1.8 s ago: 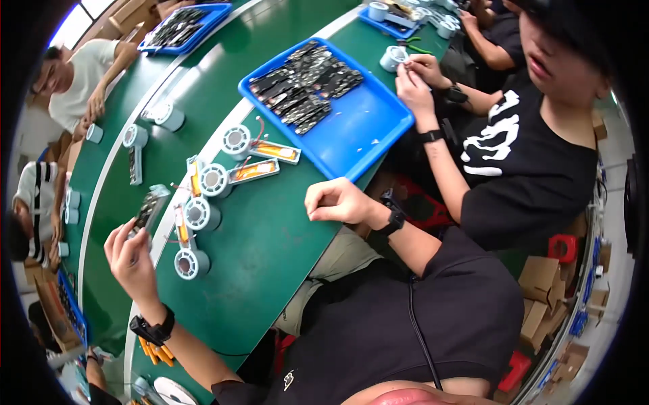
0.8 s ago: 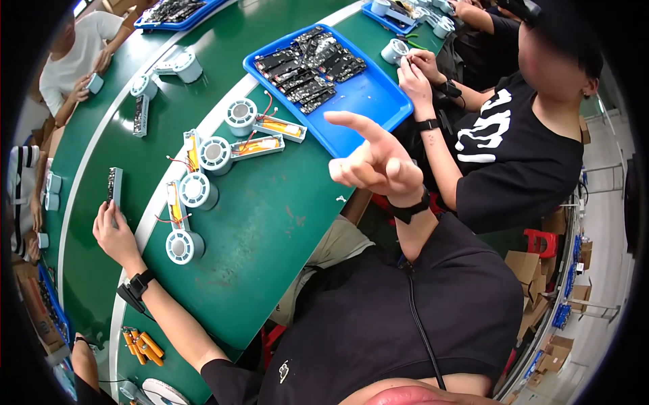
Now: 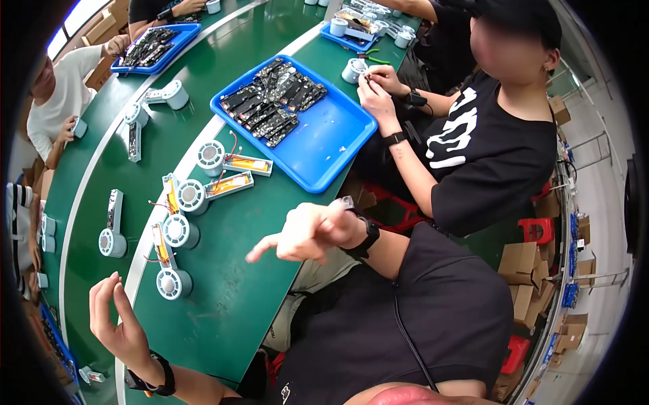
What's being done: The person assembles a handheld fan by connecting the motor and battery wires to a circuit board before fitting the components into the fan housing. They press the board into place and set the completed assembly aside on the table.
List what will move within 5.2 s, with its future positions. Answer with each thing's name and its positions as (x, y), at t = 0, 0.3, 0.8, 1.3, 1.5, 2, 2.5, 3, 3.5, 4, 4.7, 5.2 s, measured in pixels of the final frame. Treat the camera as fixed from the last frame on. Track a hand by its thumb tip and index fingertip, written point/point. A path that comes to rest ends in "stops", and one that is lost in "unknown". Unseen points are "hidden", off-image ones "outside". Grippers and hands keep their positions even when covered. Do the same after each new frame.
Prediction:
light blue handheld fan with orange battery: (167, 265) (168, 265) (168, 283) (259, 248) (257, 249) (253, 243) stops
narrow black circuit board: hidden hidden hidden hidden (279, 130) (284, 132) (300, 256) (222, 296) (231, 264) (234, 266) (243, 261) (244, 270)
left hand: (118, 285)/(114, 272) (173, 282)/(155, 261) (184, 294)/(151, 265) (248, 258)/(258, 238) (256, 251)/(268, 239) (201, 286)/(206, 265) (239, 281)/(237, 261) (214, 286)/(213, 279) (236, 262)/(236, 242) (242, 264)/(239, 247) (248, 266)/(240, 251) (250, 277)/(245, 263)
right hand: (335, 209)/(324, 253) (265, 250)/(287, 257) (265, 245)/(285, 252) (294, 125)/(281, 118) (289, 124)/(279, 113) (297, 130)/(294, 122) (308, 230)/(299, 225) (256, 266)/(247, 262) (256, 257)/(249, 250) (255, 251)/(246, 248) (249, 250)/(246, 247) (246, 261)/(248, 242)

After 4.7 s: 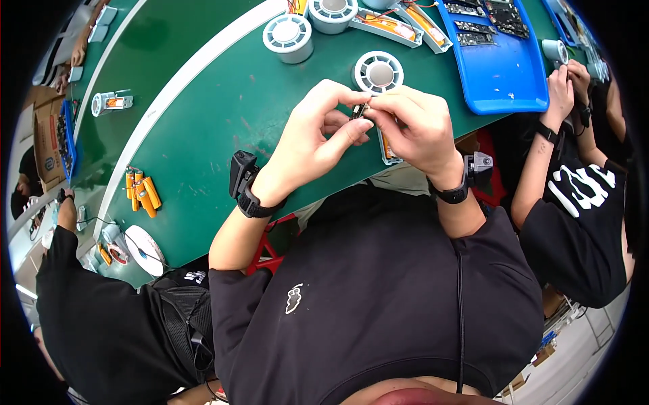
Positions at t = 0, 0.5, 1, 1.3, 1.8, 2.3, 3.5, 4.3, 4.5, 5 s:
narrow black circuit board: (357, 112) (354, 123) (307, 114) (313, 119) (326, 116) (342, 113) hidden (336, 125) (353, 123) (346, 120)
left hand: (363, 123)/(365, 101) (360, 138)/(364, 118) (325, 125)/(329, 92) (319, 130)/(329, 104) (330, 130)/(342, 99) (355, 128)/(366, 96) (346, 117)/(361, 101) (350, 134)/(366, 103) (356, 139)/(371, 104) (349, 131)/(356, 103)
right hand: (375, 107)/(376, 102) (365, 116)/(384, 100) (371, 104)/(382, 101) (343, 117)/(343, 104) (363, 115)/(356, 101) (373, 110)/(371, 100) (361, 122)/(372, 84) (386, 114)/(389, 109) (381, 114)/(384, 108) (370, 117)/(376, 112)

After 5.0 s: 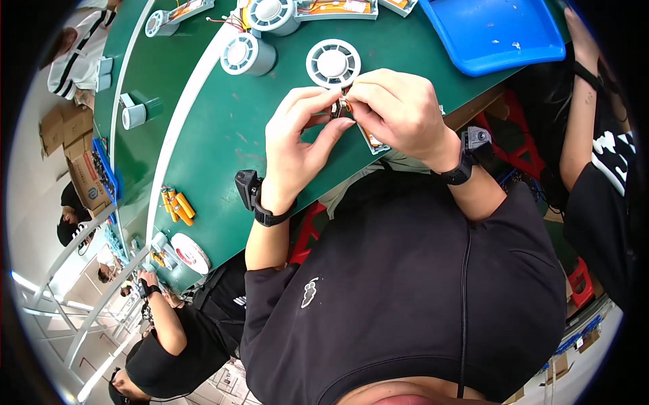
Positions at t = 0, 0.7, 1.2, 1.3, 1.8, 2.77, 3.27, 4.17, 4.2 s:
light blue handheld fan with orange battery: (346, 89) (346, 89) (359, 94) (362, 98) (334, 90) (324, 110) (329, 101) (318, 105) (320, 103)
narrow black circuit board: (336, 108) (336, 126) (396, 107) (395, 117) (352, 81) (357, 102) stops
left hand: (338, 119)/(336, 90) (347, 137)/(348, 114) (356, 99)/(365, 71) (360, 89)/(378, 66) (348, 86)/(344, 79) (327, 115)/(328, 101) (324, 109)/(328, 98) (333, 111)/(333, 100) (333, 111)/(334, 100)
right hand: (355, 101)/(356, 95) (353, 109)/(369, 102) (379, 115)/(389, 99) (387, 116)/(392, 101) (366, 79)/(366, 68) (363, 100)/(350, 77) (355, 104)/(357, 84) (379, 98)/(363, 84) (378, 98)/(362, 84)

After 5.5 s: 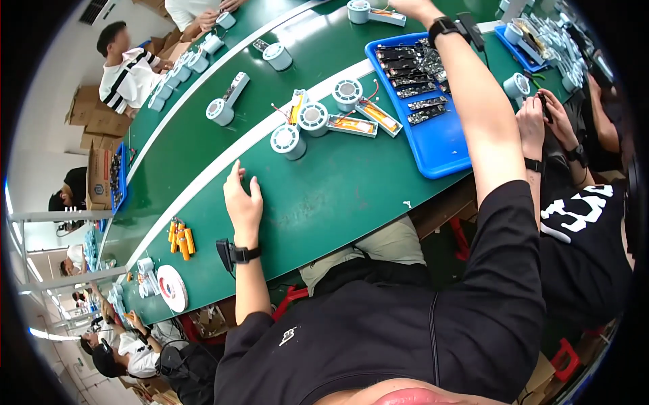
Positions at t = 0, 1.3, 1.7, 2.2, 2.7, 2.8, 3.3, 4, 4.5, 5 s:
light blue handheld fan with orange battery: (373, 14) (330, 175) (339, 178) (326, 180) stops
narrow black circuit board: (427, 103) (427, 103) (416, 90) (312, 170) (299, 185) (304, 188) (307, 182) (314, 184) (317, 190) (298, 188)
left hand: (254, 180)/(239, 162) (335, 202)/(335, 188) (339, 206)/(342, 193) (316, 184)/(309, 164) (305, 186)/(299, 170) (308, 190)/(306, 178) (314, 188)/(322, 173) (320, 195)/(323, 173) (326, 199)/(331, 182) (311, 192)/(309, 170)
right hand: (381, 2)/outside (433, 98)/(423, 87) (440, 92)/(435, 81) (342, 179)/(336, 172) (345, 174)/(344, 169) (342, 171)/(341, 165) (333, 177)/(332, 170) (329, 184)/(330, 180) (330, 181)/(341, 173) (353, 202)/(364, 198)

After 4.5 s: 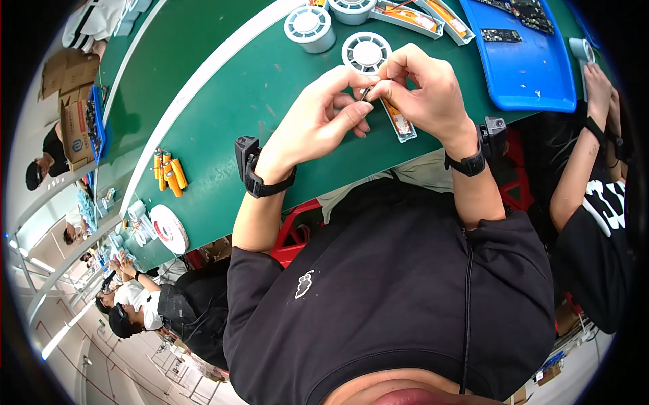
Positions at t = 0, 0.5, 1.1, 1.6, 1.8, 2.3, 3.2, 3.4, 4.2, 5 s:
narrow black circuit board: (362, 95) (331, 90) (343, 84) (348, 90) (352, 92) (366, 99) (367, 94) (370, 95) (345, 97) (344, 98)
left hand: (369, 107)/(376, 84) (346, 97)/(343, 66) (359, 97)/(354, 70) (364, 102)/(360, 75) (364, 106)/(361, 77) (370, 109)/(371, 87) (370, 101)/(368, 86) (370, 100)/(370, 86) (350, 78)/(339, 60) (344, 108)/(350, 86)
right hand: (373, 83)/(392, 75) (401, 114)/(414, 111) (373, 83)/(368, 72) (377, 86)/(369, 79) (378, 91)/(372, 85) (384, 90)/(379, 90) (379, 95)/(374, 85) (377, 98)/(374, 84) (369, 95)/(363, 82) (380, 92)/(377, 88)

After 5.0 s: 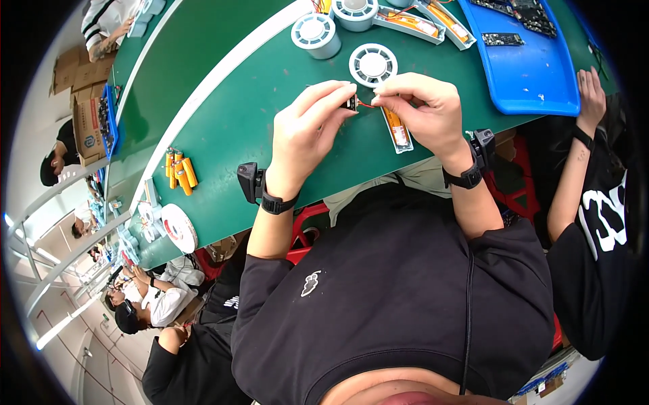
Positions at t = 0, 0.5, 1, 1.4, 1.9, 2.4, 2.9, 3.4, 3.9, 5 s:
light blue handheld fan with orange battery: (382, 93) (382, 93) (382, 93) (382, 93) (393, 97) (397, 100) (397, 95) (394, 89) (393, 86) (398, 99)
narrow black circuit board: (350, 102) (348, 79) (345, 77) (379, 111) (429, 107) (424, 97) (419, 97) (416, 98) (414, 94) (420, 107)
left hand: (349, 112)/(354, 91) (361, 110)/(365, 91) (368, 108)/(371, 92) (385, 115)/(387, 87) (395, 95)/(408, 86) (397, 96)/(396, 88) (386, 92)/(388, 86) (371, 89)/(379, 81) (377, 96)/(380, 89) (380, 113)/(388, 109)
right hand: (384, 97)/(382, 93) (382, 100)/(369, 80) (387, 107)/(376, 82) (417, 104)/(410, 90) (423, 125)/(429, 111) (422, 102)/(422, 86) (418, 105)/(415, 86) (417, 105)/(414, 83) (406, 108)/(408, 83) (416, 116)/(411, 87)

